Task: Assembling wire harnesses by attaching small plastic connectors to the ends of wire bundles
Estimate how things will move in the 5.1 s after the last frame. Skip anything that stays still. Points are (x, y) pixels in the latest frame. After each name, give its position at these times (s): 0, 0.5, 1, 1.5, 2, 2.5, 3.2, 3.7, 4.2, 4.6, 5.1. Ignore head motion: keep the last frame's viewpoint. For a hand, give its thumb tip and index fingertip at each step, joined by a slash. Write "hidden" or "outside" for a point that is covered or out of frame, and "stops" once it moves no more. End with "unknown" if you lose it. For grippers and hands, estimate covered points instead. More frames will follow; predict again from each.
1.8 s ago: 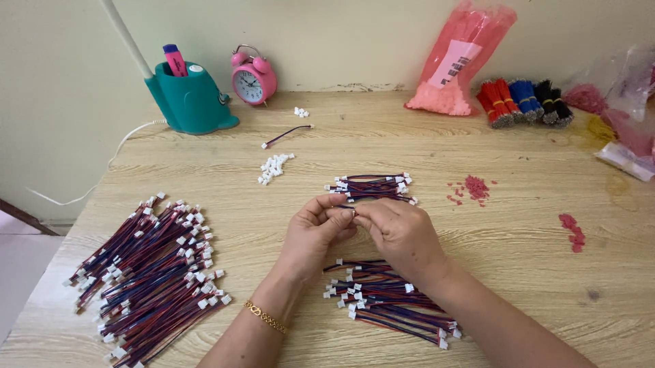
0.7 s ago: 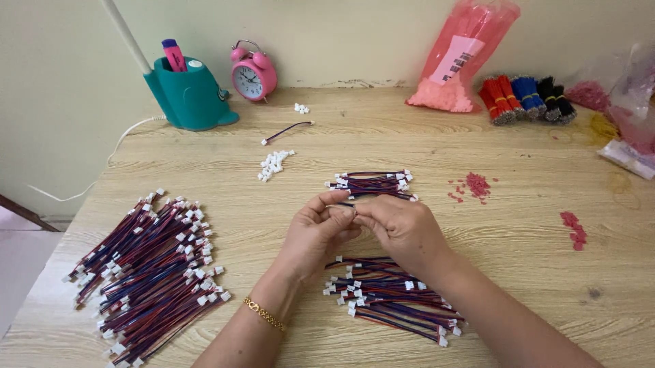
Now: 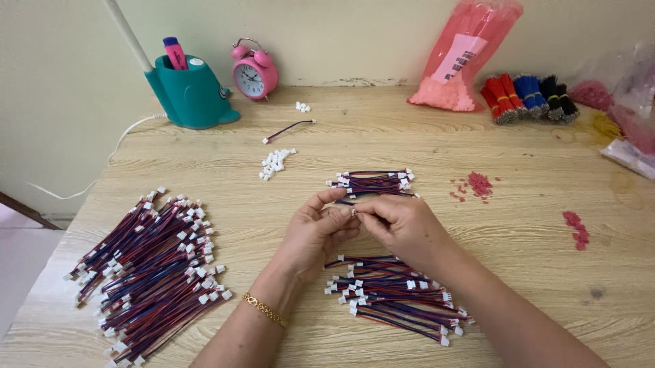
red-blue wire harness with white connectors: (348, 204) (356, 204) (369, 206) (375, 210) stops
red-blue wire harness with white connectors: (362, 260) (362, 260) (362, 260) (363, 259) (375, 209) (381, 207) (380, 207) (380, 207) (381, 212) stops
left hand: (347, 210)/(344, 195) (350, 210)/(348, 199) (334, 202)/(332, 191) (345, 206)/(348, 193) (338, 198)/(359, 203) (346, 208)/(355, 203) (345, 210)/(352, 200) (344, 209)/(351, 202) (346, 211)/(351, 206) stops
right hand: (361, 214)/(350, 215) (357, 214)/(348, 214) (384, 209)/(380, 202) (384, 265)/(397, 258) (414, 217)/(411, 203) (422, 205)/(418, 197) (424, 209)/(421, 199) (424, 205)/(419, 207) (492, 171)/(491, 174) (454, 180)/(457, 179) (450, 178)/(450, 182)

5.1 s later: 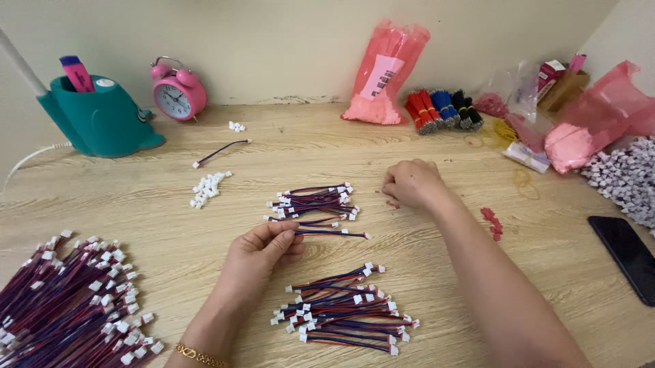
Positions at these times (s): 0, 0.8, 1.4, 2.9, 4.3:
red-blue wire harness with white connectors: (322, 233) (323, 234) (291, 226) (287, 224) (287, 222)
left hand: (291, 235)/(296, 228) (291, 234)/(298, 227) (284, 226)/(290, 219) (282, 228)/(278, 216) (284, 226)/(280, 214)
right hand: (385, 187)/(386, 191) (370, 185)/(375, 195) (297, 237)/(288, 230) (286, 231)/(282, 229) (295, 228)/(289, 227)

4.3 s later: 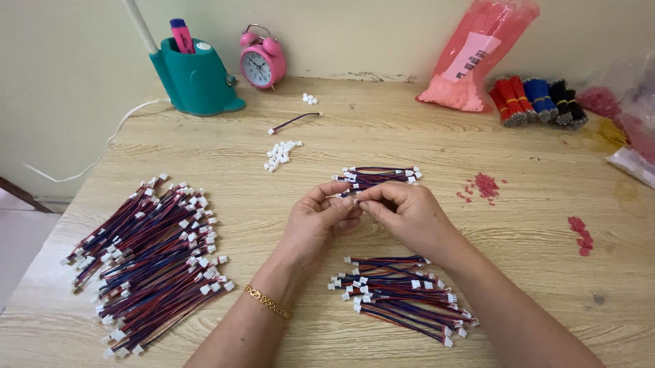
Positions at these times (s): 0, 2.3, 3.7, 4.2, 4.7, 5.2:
red-blue wire harness with white connectors: hidden (387, 240) (382, 232) (379, 218) (360, 199) (356, 198)
left hand: (350, 200)/(347, 188) (359, 229)/(361, 227) (352, 221)/(354, 212) (344, 203)/(348, 196) (347, 199)/(351, 194) (352, 203)/(351, 192)
right hand: (363, 203)/(358, 201) (485, 184)/(481, 181) (457, 185)/(461, 190) (400, 194)/(391, 184) (363, 205)/(359, 198) (357, 205)/(353, 200)

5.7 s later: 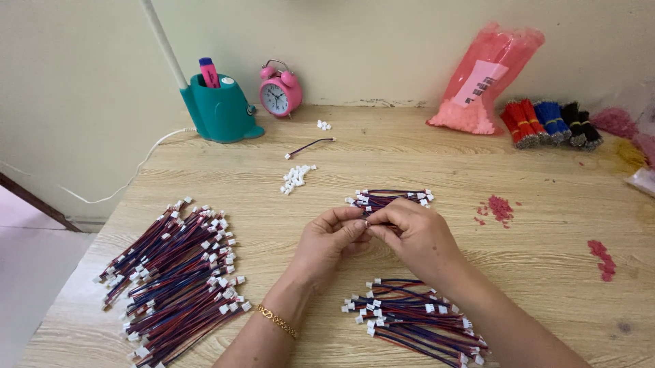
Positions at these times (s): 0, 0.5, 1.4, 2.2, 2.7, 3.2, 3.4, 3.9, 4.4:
left hand: (362, 223)/(362, 213) (361, 223)/(358, 211) (363, 222)/(365, 216) (360, 219)/(361, 224) (364, 223)/(368, 230) (369, 227)/(371, 232) (369, 226)/(372, 227) (363, 225)/(359, 215) (364, 226)/(360, 214)

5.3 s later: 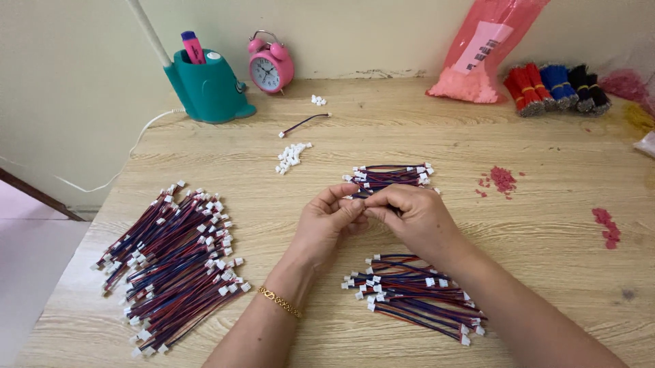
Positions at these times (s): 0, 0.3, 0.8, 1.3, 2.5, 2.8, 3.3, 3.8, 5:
red-blue wire harness with white connectors: (361, 198) (362, 198) (364, 196) (382, 202) hidden hidden hidden hidden hidden
red-blue wire harness with white connectors: hidden hidden hidden (392, 258) (398, 212) (399, 212) (399, 213) (400, 213) (357, 194)
left hand: (359, 202)/(355, 190) (359, 201)/(356, 189) (362, 202)/(358, 186) (360, 199)/(355, 182) (364, 209)/(369, 207) (365, 210)/(371, 207) (366, 210)/(370, 209) (366, 209)/(370, 208) (359, 199)/(357, 189)
right hand: (370, 206)/(363, 206) (376, 210)/(367, 206) (373, 207)/(368, 207) (394, 263)/(407, 253) (482, 190)/(486, 193) (482, 187)/(484, 197) (476, 188)/(479, 186) (475, 174)/(473, 173) (362, 201)/(350, 185)

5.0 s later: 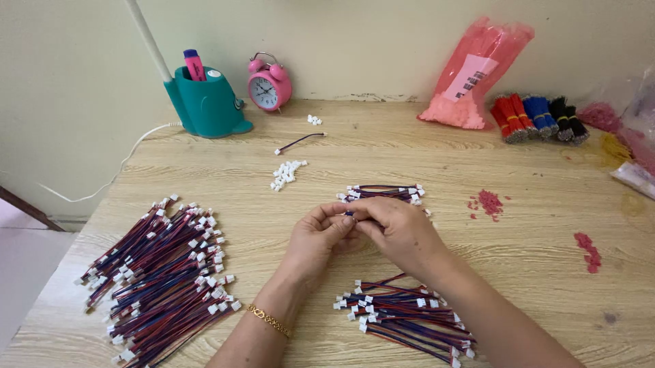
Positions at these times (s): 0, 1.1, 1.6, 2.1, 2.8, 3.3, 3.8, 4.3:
red-blue wire harness with white connectors: (350, 214) (349, 213) (351, 215) (354, 216) (375, 228) hidden hidden hidden
red-blue wire harness with white connectors: (387, 280) (387, 280) (387, 280) (387, 280) (385, 282) (384, 239) (374, 227) (377, 226)
left hand: (352, 218)/(350, 208) (348, 218)/(345, 206) (347, 217)/(344, 204) (353, 222)/(351, 206) (345, 215)/(340, 198) (362, 223)/(371, 223) (356, 229)/(360, 224) (355, 230)/(361, 225)
right hand: (356, 222)/(344, 205) (357, 221)/(354, 222) (364, 223)/(357, 221) (361, 229)/(362, 229) (389, 283)/(396, 278) (400, 254)/(407, 251) (490, 202)/(484, 198) (493, 219)/(474, 222)

